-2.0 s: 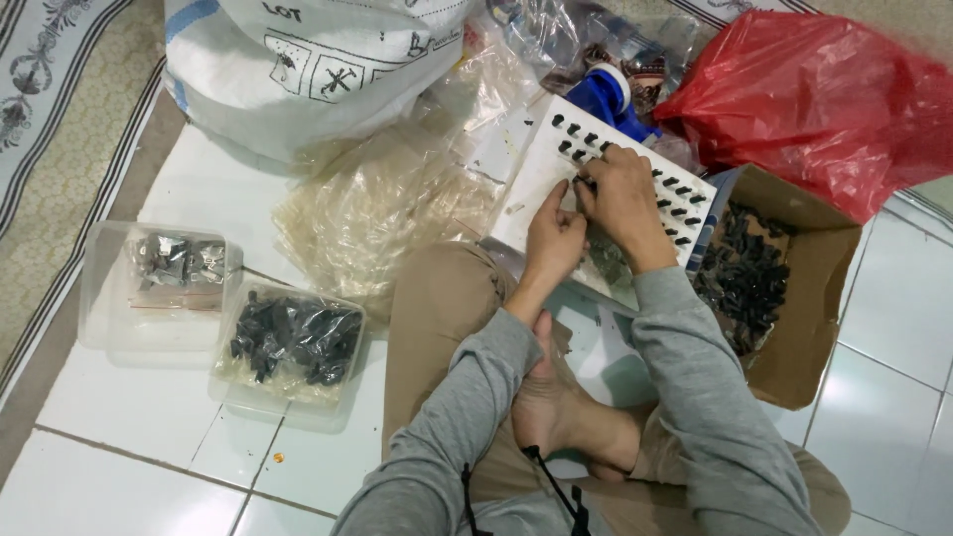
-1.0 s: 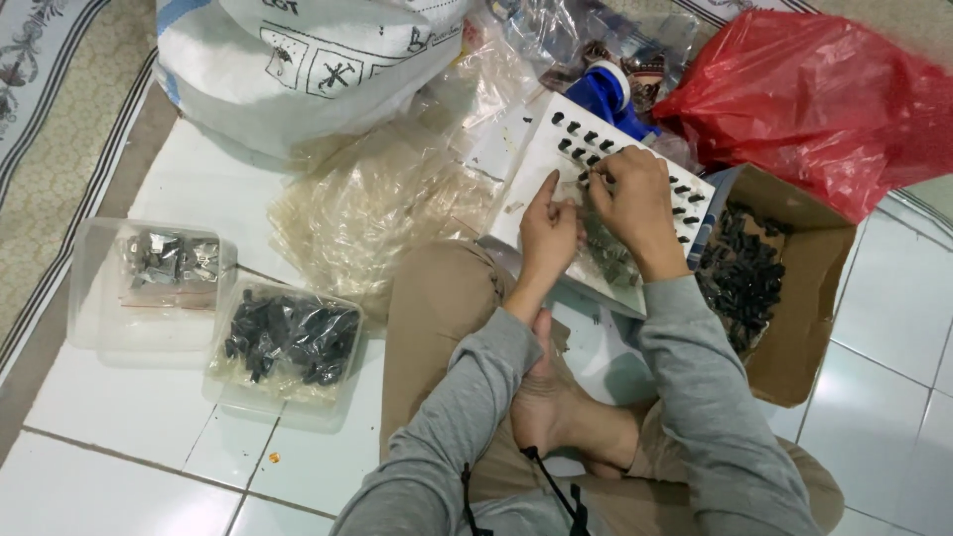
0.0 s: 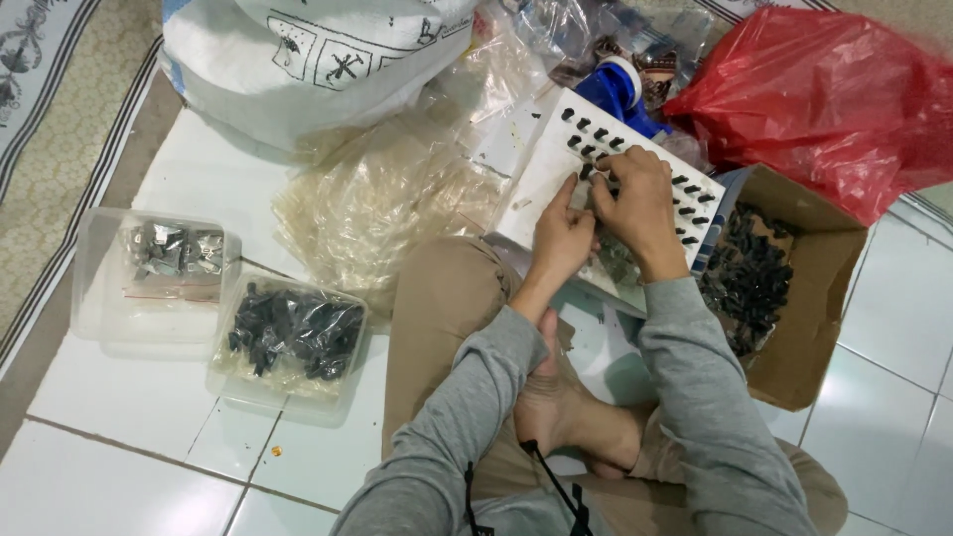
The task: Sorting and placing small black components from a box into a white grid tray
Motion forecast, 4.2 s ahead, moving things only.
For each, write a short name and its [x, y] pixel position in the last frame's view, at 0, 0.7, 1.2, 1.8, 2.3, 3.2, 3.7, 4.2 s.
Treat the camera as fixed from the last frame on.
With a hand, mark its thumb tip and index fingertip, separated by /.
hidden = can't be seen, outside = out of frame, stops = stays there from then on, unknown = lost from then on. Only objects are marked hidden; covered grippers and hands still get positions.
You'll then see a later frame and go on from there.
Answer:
left hand: [587, 215]/[574, 177] [566, 200]/[554, 174] [564, 184]/[565, 171] [577, 205]/[572, 168] [586, 221]/[576, 180] [579, 216]/[569, 176] [613, 220]/[596, 236] [732, 336]/[727, 335]
right hand: [595, 180]/[600, 172] [583, 175]/[597, 175] [572, 184]/[572, 176] [610, 165]/[610, 155] [589, 175]/[590, 170] [597, 176]/[605, 160] [762, 313]/[770, 299] [709, 349]/[711, 326]

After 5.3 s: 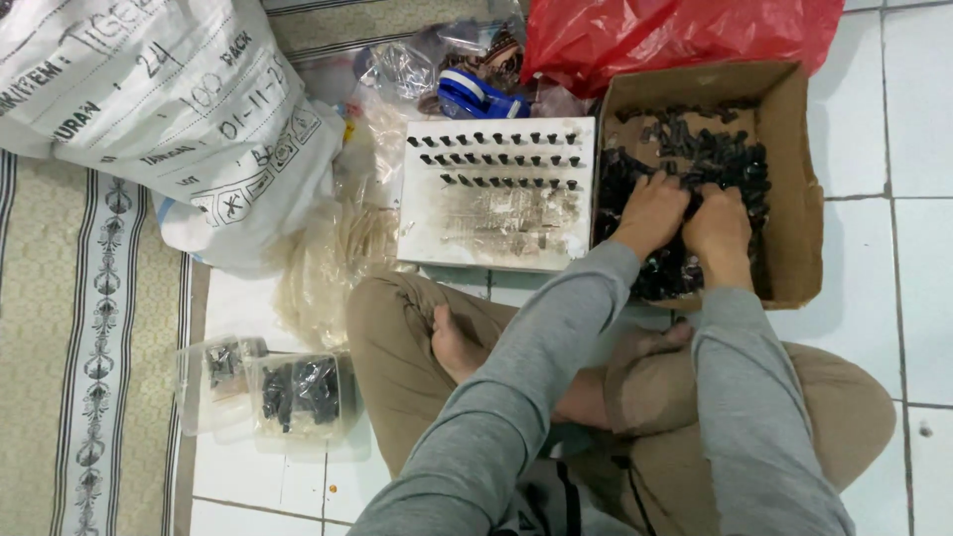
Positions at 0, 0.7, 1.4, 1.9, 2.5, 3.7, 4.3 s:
left hand: [677, 206]/[677, 206] [688, 213]/[704, 201] [695, 196]/[691, 200] [685, 201]/[689, 206] [686, 212]/[689, 205] [452, 253]/[449, 241] [442, 247]/[441, 236]
right hand: [703, 214]/[706, 193] [710, 197]/[712, 193] [709, 205]/[712, 231] [710, 225]/[710, 225] [705, 216]/[704, 209] [498, 263]/[496, 260] [447, 244]/[445, 245]

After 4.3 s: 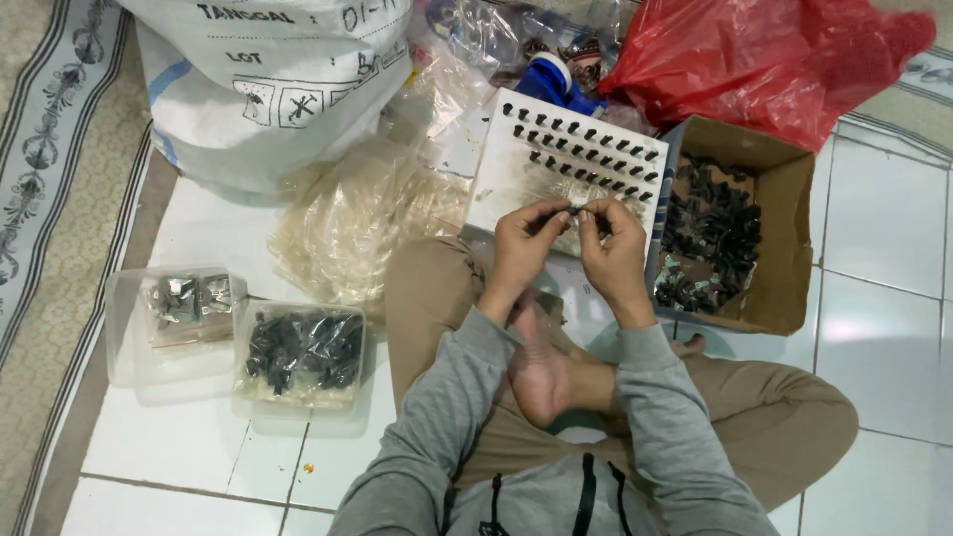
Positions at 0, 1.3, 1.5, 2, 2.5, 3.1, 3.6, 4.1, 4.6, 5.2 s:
small clear plastic bag: hidden hidden hidden hidden hidden hidden [383, 256] [511, 354] [512, 346] [577, 346]
small black component: [573, 210] [527, 146] [528, 147] [529, 152] stops
left hand: [567, 213]/[567, 202] [537, 200]/[511, 172] [543, 203]/[519, 173] [540, 206]/[523, 179] [518, 188]/[515, 167] [363, 213]/[368, 217] [343, 273]/[365, 267] [457, 329]/[480, 338] [440, 310]/[441, 311] [666, 436]/[631, 363]
right hand: [585, 211]/[580, 212] [531, 151]/[531, 144] [521, 149]/[523, 143] [519, 154]/[519, 142] [547, 175]/[545, 170] [562, 328]/[562, 325] [574, 333]/[572, 326] [554, 388]/[549, 381] [573, 365]/[572, 363] [619, 351]/[626, 354]

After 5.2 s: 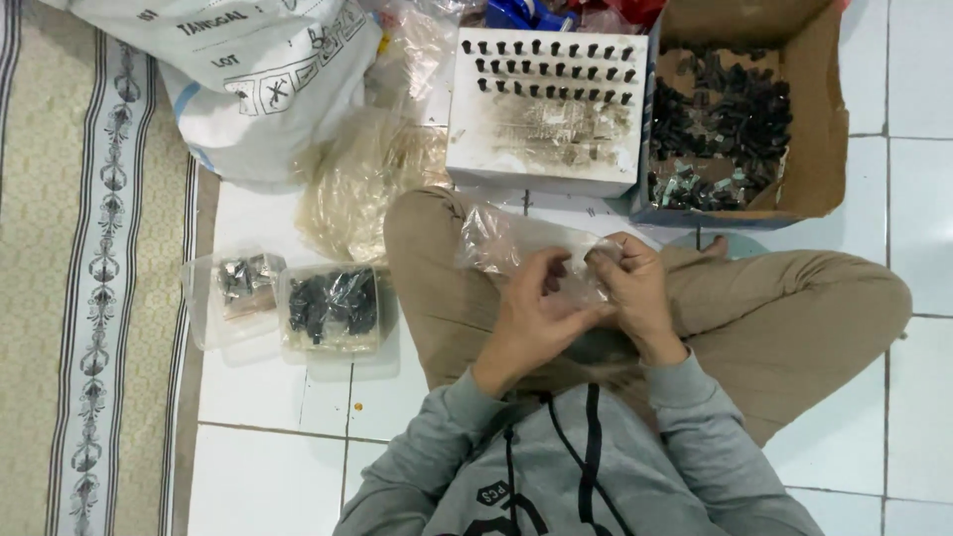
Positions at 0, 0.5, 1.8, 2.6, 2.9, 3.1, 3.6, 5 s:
small clear plastic bag: [529, 250] [532, 246] [618, 237] [568, 262] [580, 263] [576, 249] [581, 217] [568, 221]
left hand: [611, 313]/[571, 252] [577, 278]/[589, 265] [569, 252]/[566, 237] [573, 244]/[561, 262] [584, 290]/[572, 259] [566, 260]/[561, 248] [587, 252]/[590, 243] [558, 248]/[547, 227]
right hand: [584, 252]/[594, 254] [580, 290]/[583, 256] [596, 305]/[589, 301] [585, 267]/[580, 261] [591, 283]/[585, 266] [587, 271]/[584, 244] [620, 256]/[614, 233] [594, 243]/[600, 211]

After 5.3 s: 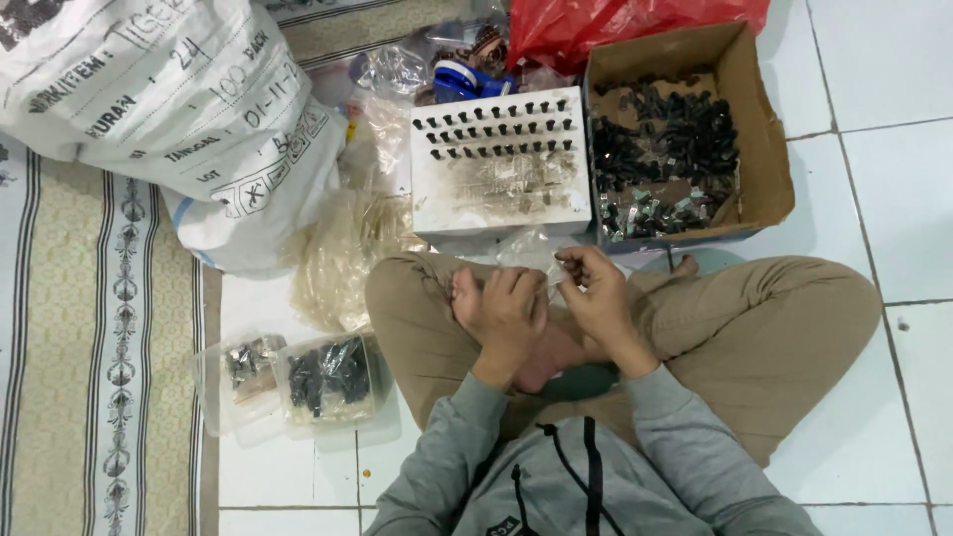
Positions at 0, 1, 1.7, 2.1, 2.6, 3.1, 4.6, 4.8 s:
small clear plastic bag: [533, 258] [466, 186] [479, 181] [474, 182] [455, 180] [463, 178] [442, 180] [443, 182]
pair of small black components: [560, 144] [553, 143] [509, 181] [470, 186] hidden hidden hidden hidden
pair of small black components: [529, 147] [529, 147] [529, 147] [529, 147] [528, 148] [494, 167] hidden hidden
left hand: [541, 290]/[544, 280] [468, 199]/[464, 187] [489, 190]/[485, 181] [461, 194]/[462, 187] [449, 189]/[451, 186] [468, 189]/[465, 186] [422, 190]/[421, 188] [439, 196]/[438, 195]
right hand: [560, 275]/[560, 254] [557, 150]/[555, 130] [511, 185]/[513, 178] [512, 180]/[501, 170] [520, 153]/[516, 137] [486, 168]/[488, 162] [477, 156]/[473, 151] [483, 164]/[483, 142]

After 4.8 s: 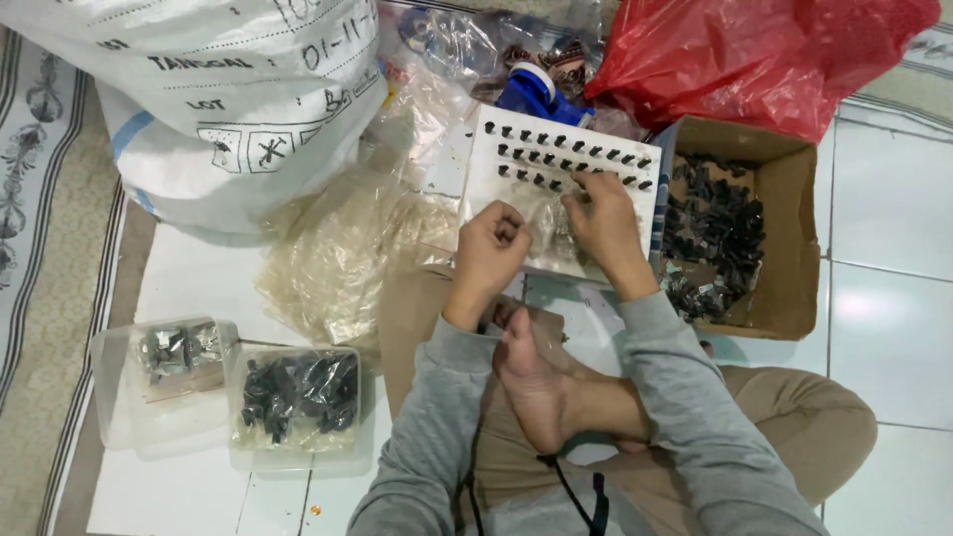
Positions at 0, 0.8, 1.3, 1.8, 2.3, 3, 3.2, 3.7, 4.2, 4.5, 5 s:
small clear plastic bag: [533, 216] [533, 217] [519, 214] [506, 208] [534, 206] [545, 208] [560, 211] [569, 204] [579, 209] [574, 209] [565, 210]
small black component: [503, 170] [503, 170] [503, 170] [516, 164] [539, 209] hidden hidden hidden hidden hidden hidden
pair of small black components: [546, 182] [548, 207] hidden hidden hidden hidden hidden hidden hidden hidden hidden
pair of small black components: [637, 183] [637, 183] [637, 183] [637, 183] [637, 183] [637, 183] [637, 183] [636, 181] [597, 201] [577, 216] hidden
left hand: [524, 229]/[523, 228] [529, 217]/[528, 216] [491, 229]/[487, 228] [491, 220]/[487, 217] [530, 220]/[529, 217] [523, 226]/[521, 227] [550, 220]/[540, 214] [576, 206]/[569, 212] [579, 211]/[577, 214] [556, 211]/[557, 214] [559, 213]/[556, 215]
right hand: [564, 201]/[572, 177] [545, 209]/[546, 197] [546, 181]/[544, 162] [518, 168]/[514, 158] [537, 211]/[536, 199] [560, 214]/[561, 204] [569, 220]/[568, 205] [631, 188]/[634, 168] [594, 205]/[595, 191] [597, 210]/[586, 197] [625, 187]/[632, 164]

